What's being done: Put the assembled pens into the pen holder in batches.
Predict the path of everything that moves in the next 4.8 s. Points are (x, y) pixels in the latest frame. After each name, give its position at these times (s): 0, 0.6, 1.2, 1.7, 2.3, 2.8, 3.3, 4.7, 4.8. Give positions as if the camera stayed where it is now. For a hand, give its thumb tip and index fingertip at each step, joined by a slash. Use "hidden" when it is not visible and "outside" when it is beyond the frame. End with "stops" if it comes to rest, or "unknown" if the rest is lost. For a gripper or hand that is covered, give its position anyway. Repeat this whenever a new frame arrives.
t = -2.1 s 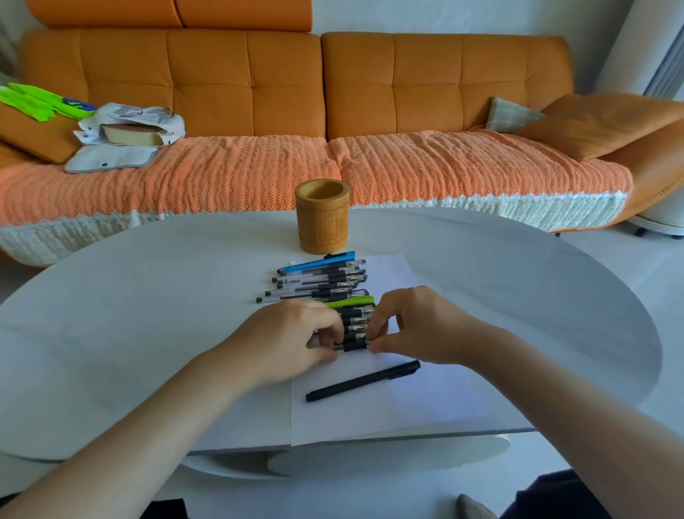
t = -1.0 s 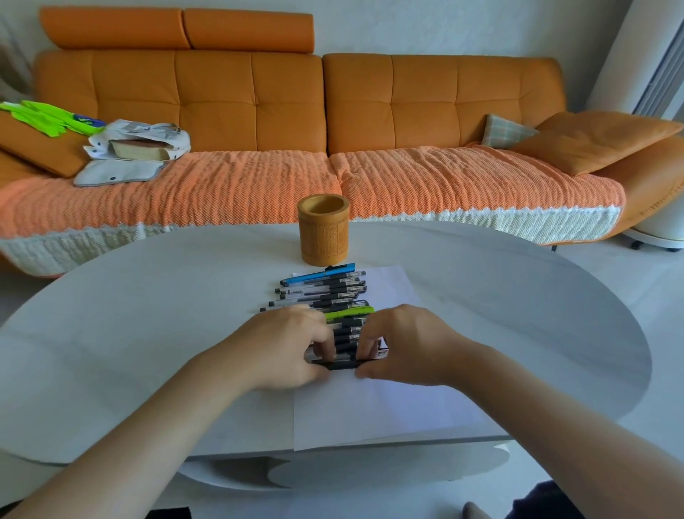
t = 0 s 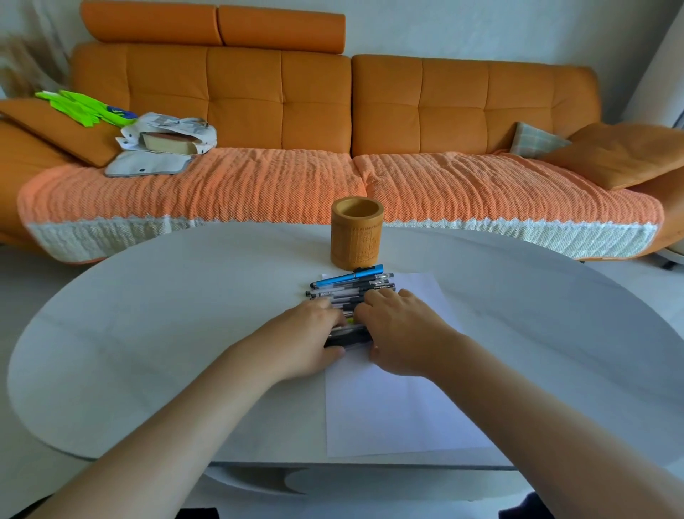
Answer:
bunch of black pens: (348, 333) (356, 334) (374, 246) (367, 140) (351, 177) (345, 196) stops
bunch of green and clear pens: (348, 314) (348, 314) (348, 314) (348, 314) (348, 314) (348, 314) (348, 314) (335, 318) (336, 312)
left hand: (349, 344)/(348, 319) (350, 343)/(354, 325) (372, 279)/(372, 266) (370, 188)/(354, 175) (336, 167)/(348, 155) (342, 171)/(343, 157) (330, 179)/(326, 173) (327, 326)/(329, 301) (325, 323)/(329, 304)
right hand: (367, 339)/(360, 320) (371, 343)/(368, 336) (374, 221)/(366, 226) (375, 119)/(379, 115) (342, 181)/(342, 168) (335, 215)/(350, 153) (352, 205)/(350, 174) (357, 321)/(347, 304) (358, 319)/(346, 305)

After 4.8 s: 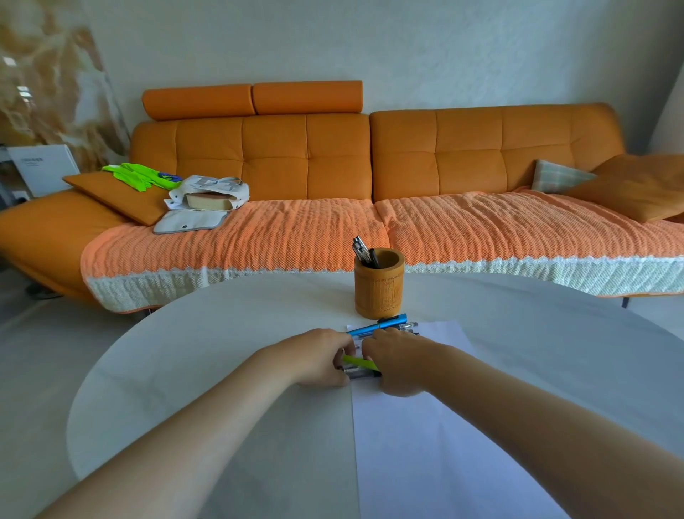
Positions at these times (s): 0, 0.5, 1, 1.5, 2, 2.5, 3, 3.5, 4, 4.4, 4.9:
bunch of green and clear pens: (361, 364) (359, 326) (399, 221) (382, 224) (387, 245) (365, 241) (370, 246) stops
bunch of clear pens with black caps: (376, 348) (376, 348) (376, 348) (376, 348) (376, 348) (376, 348) (376, 348) (376, 347) (371, 347) (369, 337) (420, 209)
left hand: (350, 376)/(353, 356) (352, 333)/(350, 326) (357, 191)/(346, 179) (370, 226)/(357, 224) (378, 239)/(356, 210) (378, 237)/(365, 216) (350, 252)/(341, 253) (370, 367)/(367, 327) (364, 361)/(360, 342) (363, 339)/(359, 342) (360, 220)/(350, 199)
right hand: (382, 372)/(370, 357) (373, 340)/(369, 340) (390, 230)/(383, 226) (376, 233)/(371, 231) (377, 255)/(388, 222) (377, 257)/(371, 260) (391, 282)/(382, 286) (394, 353)/(373, 329) (390, 356)/(381, 343) (390, 342)/(388, 346) (416, 230)/(405, 216)

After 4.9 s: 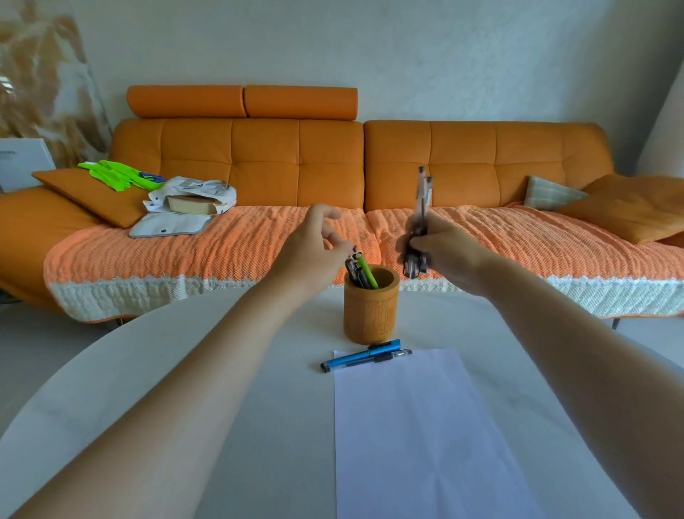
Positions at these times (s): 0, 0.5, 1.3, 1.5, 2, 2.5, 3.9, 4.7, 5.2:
bunch of clear pens with black caps: (419, 225) (368, 249) (374, 250) (374, 252) (383, 257) (365, 258) (355, 256) stops
blue pen and clear pen pair: (363, 356) (363, 356) (363, 356) (363, 356) (363, 356) (363, 356) (376, 285) (381, 251) (367, 255)
left hand: (352, 236)/(342, 211) (361, 250)/(343, 226) (378, 246)/(358, 206) (371, 242)/(373, 224) (374, 252)/(359, 229) (372, 249)/(350, 221) (357, 261)/(357, 282) (367, 272)/(347, 236) (377, 256)/(358, 226)
right hand: (415, 249)/(403, 233) (372, 262)/(371, 262) (372, 260)/(371, 250) (374, 265)/(372, 267) (378, 266)/(387, 282) (380, 274)/(377, 269) (385, 302)/(380, 302) (377, 266)/(380, 264) (383, 274)/(370, 263)

